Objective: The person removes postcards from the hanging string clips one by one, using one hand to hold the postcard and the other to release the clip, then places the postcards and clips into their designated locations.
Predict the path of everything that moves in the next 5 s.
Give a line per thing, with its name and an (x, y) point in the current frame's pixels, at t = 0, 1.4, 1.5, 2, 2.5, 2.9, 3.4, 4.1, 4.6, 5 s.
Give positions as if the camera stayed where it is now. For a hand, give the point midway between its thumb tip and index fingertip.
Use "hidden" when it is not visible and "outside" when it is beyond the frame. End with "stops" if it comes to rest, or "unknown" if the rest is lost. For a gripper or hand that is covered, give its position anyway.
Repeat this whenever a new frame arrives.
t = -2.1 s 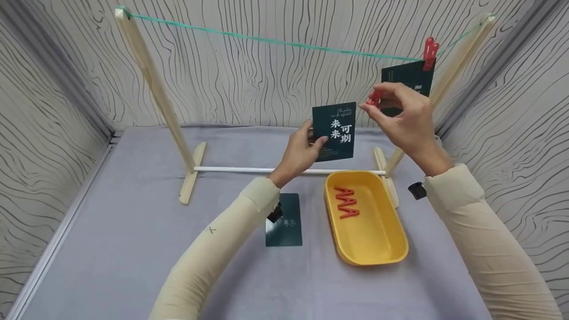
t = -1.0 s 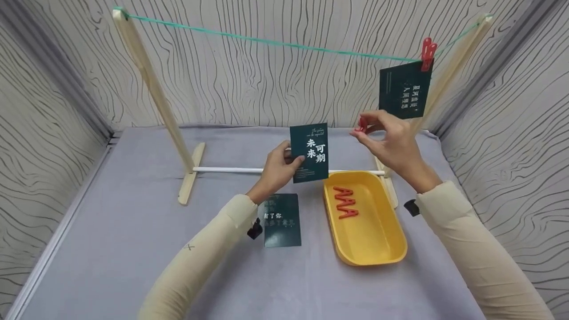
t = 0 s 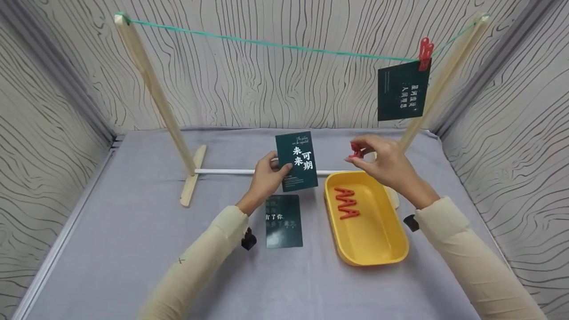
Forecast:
dark green postcard with four large characters 未来可期: (297, 162) (294, 181) (293, 182) (292, 187) (292, 191) (292, 194) (288, 196) (284, 201) (283, 204) (283, 211)
red plastic clothespin: (357, 151) (352, 181) (352, 184) (349, 193) (346, 199) (345, 201) (345, 205) (345, 216) (345, 218) (345, 223)
left hand: (297, 168) (294, 187) (294, 188) (293, 192) (293, 194) (293, 199) (290, 201) (285, 206) (284, 210) (284, 213)
right hand: (355, 161) (348, 191) (348, 194) (346, 204) (343, 210) (341, 213) (342, 218) (349, 229) (348, 234) (350, 238)

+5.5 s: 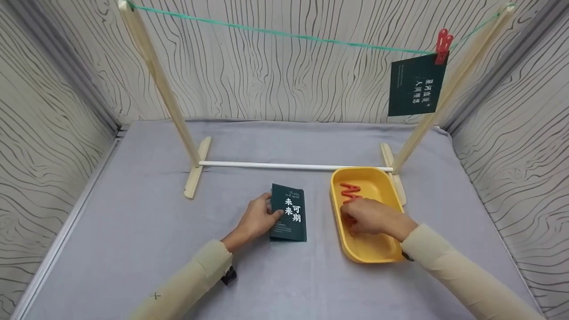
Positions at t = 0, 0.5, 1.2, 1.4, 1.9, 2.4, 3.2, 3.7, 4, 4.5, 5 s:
left hand: (285, 210) (284, 212) (283, 213) (283, 214) (282, 213) (278, 211) (288, 181) (293, 171) (294, 168) (298, 163) (302, 162)
right hand: (355, 234) (357, 231) (357, 226) (357, 227) (358, 225) (358, 222) (375, 188) (382, 170) (387, 162) (404, 138) (403, 132)

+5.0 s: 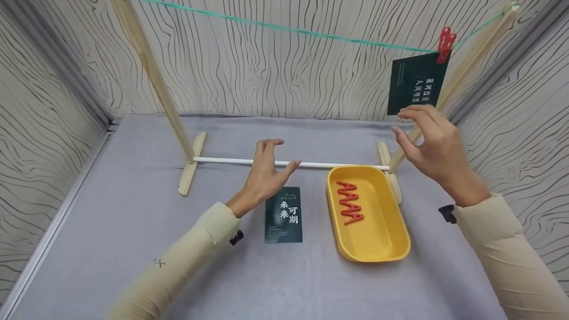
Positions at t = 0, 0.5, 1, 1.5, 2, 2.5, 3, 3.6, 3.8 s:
left hand: (299, 160) (301, 154) (307, 150) (316, 145) (325, 142) (332, 141) (334, 137) (338, 131) (336, 130)
right hand: (403, 131) (408, 123) (412, 115) (415, 111) (430, 100) (444, 92) (449, 89) (449, 72) (449, 69)

